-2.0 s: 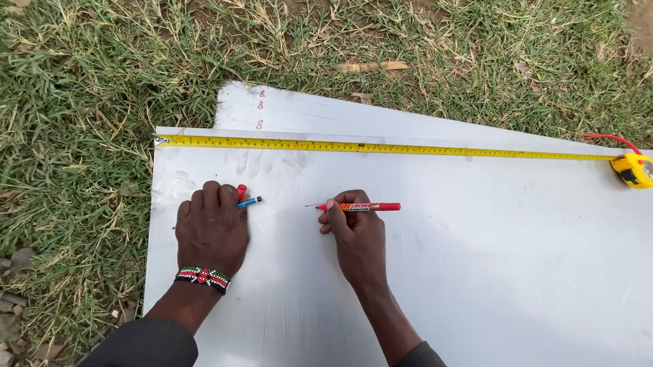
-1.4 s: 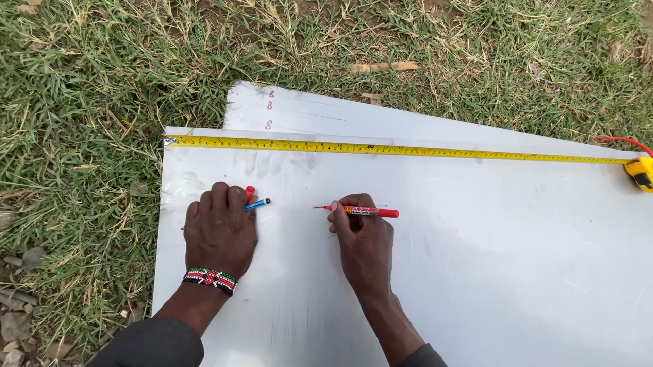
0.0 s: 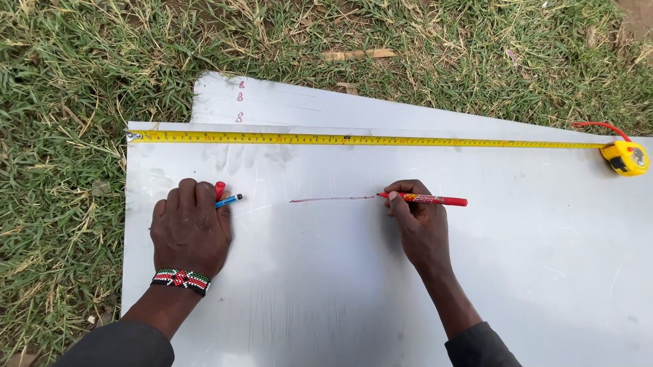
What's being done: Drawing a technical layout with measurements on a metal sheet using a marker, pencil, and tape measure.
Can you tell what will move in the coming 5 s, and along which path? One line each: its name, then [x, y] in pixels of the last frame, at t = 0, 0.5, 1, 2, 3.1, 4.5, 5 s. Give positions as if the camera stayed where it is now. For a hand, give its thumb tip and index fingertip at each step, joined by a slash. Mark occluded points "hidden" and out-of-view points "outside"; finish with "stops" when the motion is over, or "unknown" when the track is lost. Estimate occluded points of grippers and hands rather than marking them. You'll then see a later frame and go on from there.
red double-ended marker: [422, 199] [424, 198] [421, 192] [418, 244] [404, 309] [443, 302] [363, 240]
blue and black pencil: [222, 203] [223, 203] [220, 207] [301, 247] [317, 239] [292, 276] [199, 221]
small red marker cap: [219, 189] [220, 188] [219, 193] [368, 250] [362, 235] [410, 352] [429, 255]
large red marker cap with clip: [455, 202] [460, 201] [453, 177] [455, 239] outside [427, 329] [402, 251]
left hand: [225, 198]/[208, 200] [225, 198]/[209, 199] [221, 204]/[211, 203] [369, 250]/[359, 250] [354, 211]/[364, 229] [354, 273]/[326, 245] [195, 210]/[190, 207]
right hand: [392, 191]/[387, 190] [394, 190]/[385, 192] [396, 192]/[382, 204] [395, 237]/[378, 240] [406, 288]/[429, 344] [465, 275]/[430, 302] [330, 255]/[327, 230]

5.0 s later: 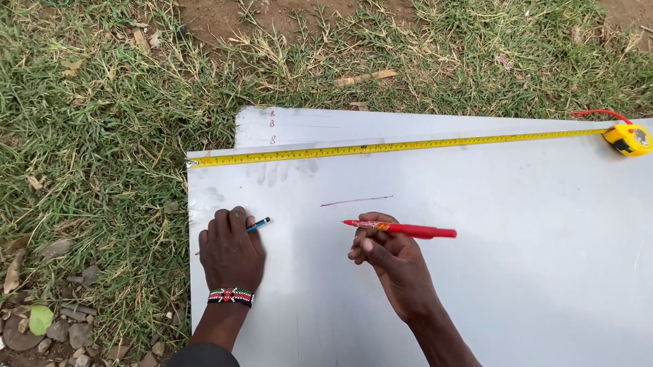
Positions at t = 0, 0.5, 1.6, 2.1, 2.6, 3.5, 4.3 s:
red double-ended marker: [390, 227] [350, 225] [397, 218] [427, 215] [426, 218] [438, 203] [449, 224]
small red marker cap: [446, 233] [381, 251] [429, 245] [460, 241] [457, 249] [483, 204] [493, 224]
large red marker cap with clip: [422, 232] [369, 240] [417, 234] [447, 229] [445, 236] [464, 203] [474, 224]
right hand: [364, 241]/[359, 223] [332, 210]/[329, 212] [380, 204]/[378, 208] [412, 201]/[408, 203] [409, 205]/[409, 205] [423, 187]/[416, 208] [430, 206]/[426, 230]

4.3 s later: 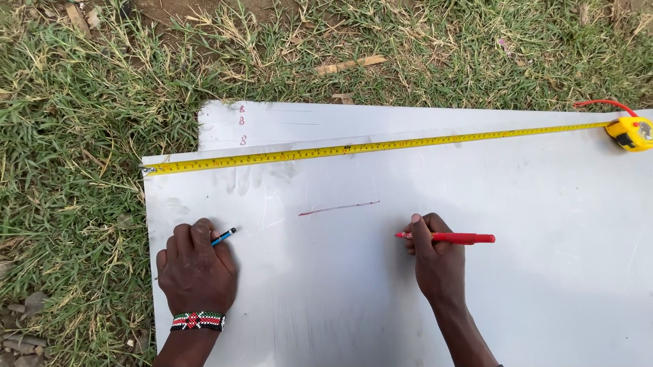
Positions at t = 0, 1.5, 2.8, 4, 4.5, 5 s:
red double-ended marker: [437, 236] [412, 269] [459, 267] [434, 275] outside outside
blue and black pencil: [217, 241] [217, 241] [216, 239] [217, 238] outside outside
small red marker cap: [486, 239] [450, 301] [525, 275] [496, 294] outside outside
large red marker cap with clip: [464, 239] [433, 287] [501, 272] [473, 287] outside outside
thin red marker nib: hidden hidden [400, 260] hidden outside outside
left hand: [211, 240]/[210, 229] [210, 240]/[209, 229] [210, 241]/[209, 230] [212, 239]/[211, 228] outside/[465, 359] outside
right hand: [417, 217]/[411, 242] [391, 255]/[387, 258] [443, 239]/[427, 262] [408, 252]/[395, 266] [549, 360]/outside outside

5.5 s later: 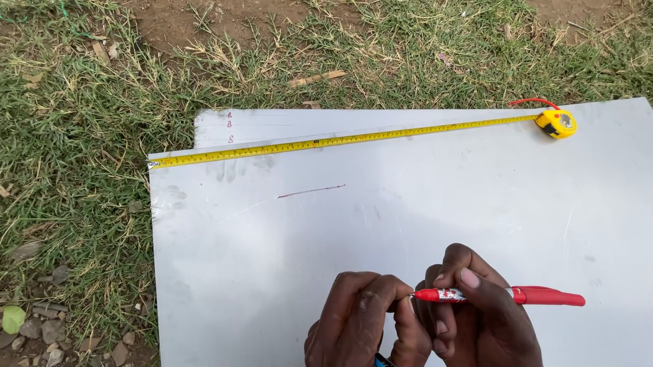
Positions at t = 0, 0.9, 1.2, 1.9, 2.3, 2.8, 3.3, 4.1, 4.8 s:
red double-ended marker: [488, 296] [502, 294] [481, 298] [482, 299] [487, 291] [477, 290] [473, 294] [464, 296] [421, 312]
blue and black pencil: [382, 361] [336, 348] [349, 354] [346, 342] [341, 332] [295, 275] [293, 254] [289, 253] [325, 313]
small red marker cap: [572, 300] [579, 324] hidden hidden hidden [562, 349] [547, 344] [535, 344] hidden
large red marker cap with clip: [541, 296] [550, 310] [540, 345] [535, 346] [543, 339] [534, 330] [522, 327] [511, 328] [450, 350]
thin red marker nib: [411, 296] [393, 284] [401, 290] [405, 292] [406, 286] [323, 247] [307, 248] [307, 242] [370, 289]
left hand: [390, 300]/[409, 297] [356, 284]/[372, 277] [364, 288]/[381, 285] [402, 294]/[395, 278] [389, 281]/[392, 294] [311, 252]/[321, 250] [298, 252]/[304, 250] [297, 244]/[298, 252] [360, 288]/[361, 296]
right hand: [459, 273]/[445, 293] [482, 272]/[463, 278] [446, 307]/[439, 275] [426, 305]/[439, 285] [448, 292]/[447, 273] [435, 273]/[431, 264] [434, 277]/[431, 270] [425, 279]/[422, 271] [382, 295]/[384, 286]

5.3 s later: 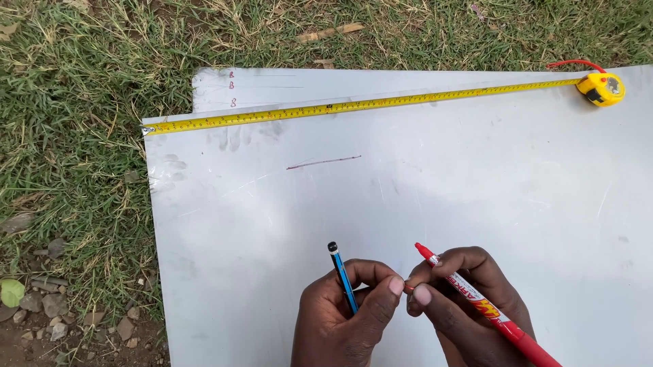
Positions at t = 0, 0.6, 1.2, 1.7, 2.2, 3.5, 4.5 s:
red double-ended marker: [476, 300] [479, 304] [470, 304] [474, 305] [497, 295] [411, 307] [407, 315]
blue and black pencil: [347, 288] [347, 297] [349, 289] [357, 300] [88, 261] [321, 268] [338, 267]
small red marker cap: hidden hidden hidden hidden [588, 360] [404, 230] [382, 242]
large red marker cap with clip: [531, 349] [527, 358] [508, 356] [515, 358] [556, 340] [408, 261] [392, 272]
left hand: [397, 281]/[398, 293] [399, 278]/[406, 294] [375, 269]/[404, 282] [409, 287]/[414, 282] [37, 256]/[46, 232] [309, 247]/[335, 223] [316, 238]/[344, 240]
right hand: [419, 298]/[436, 278] [419, 294]/[439, 283] [418, 293]/[431, 283] [423, 295]/[435, 284] [453, 280]/[445, 270] [400, 317]/[391, 325] [410, 310]/[387, 304]

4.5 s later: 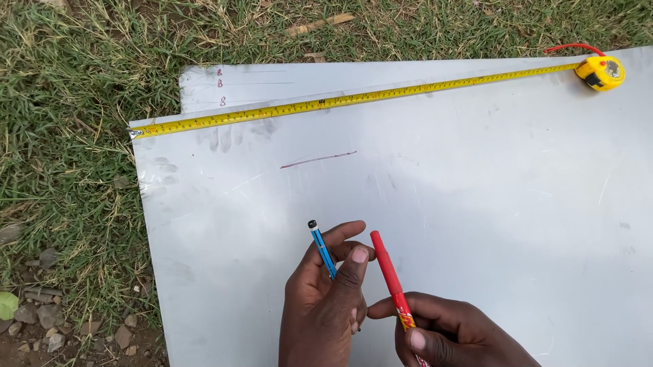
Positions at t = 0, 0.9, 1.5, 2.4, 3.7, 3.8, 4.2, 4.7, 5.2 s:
red double-ended marker: [405, 316] [421, 334] [461, 220] [423, 256] [312, 197] [333, 196] [388, 243] [372, 255] [428, 198]
blue and black pencil: [332, 270] [357, 272] [317, 251] [313, 280] [282, 236] [301, 232] [352, 263] [372, 289] [240, 203]
small red marker cap: [377, 242] [404, 270] [368, 218] [354, 241] [257, 159] [284, 151] [419, 201] [409, 237] hidden
large red marker cap with clip: [389, 272] [410, 291] [520, 227] [481, 266] [421, 265] [426, 245] [451, 173] [427, 231] [487, 211]
left hand: [307, 241]/[337, 242] [406, 250]/[415, 259] [388, 212]/[391, 219] [357, 233]/[368, 237] [315, 189]/[334, 204] [339, 188]/[355, 203] [402, 243]/[405, 262] [366, 256]/[365, 256] [244, 198]/[242, 183]
right hand: [407, 311]/[384, 304] [415, 296]/[385, 297] [450, 236]/[426, 231] [448, 256]/[431, 258] [426, 245]/[402, 260] [436, 237]/[412, 247] [470, 168]/[442, 167] [409, 238]/[397, 241] [446, 196]/[412, 190]

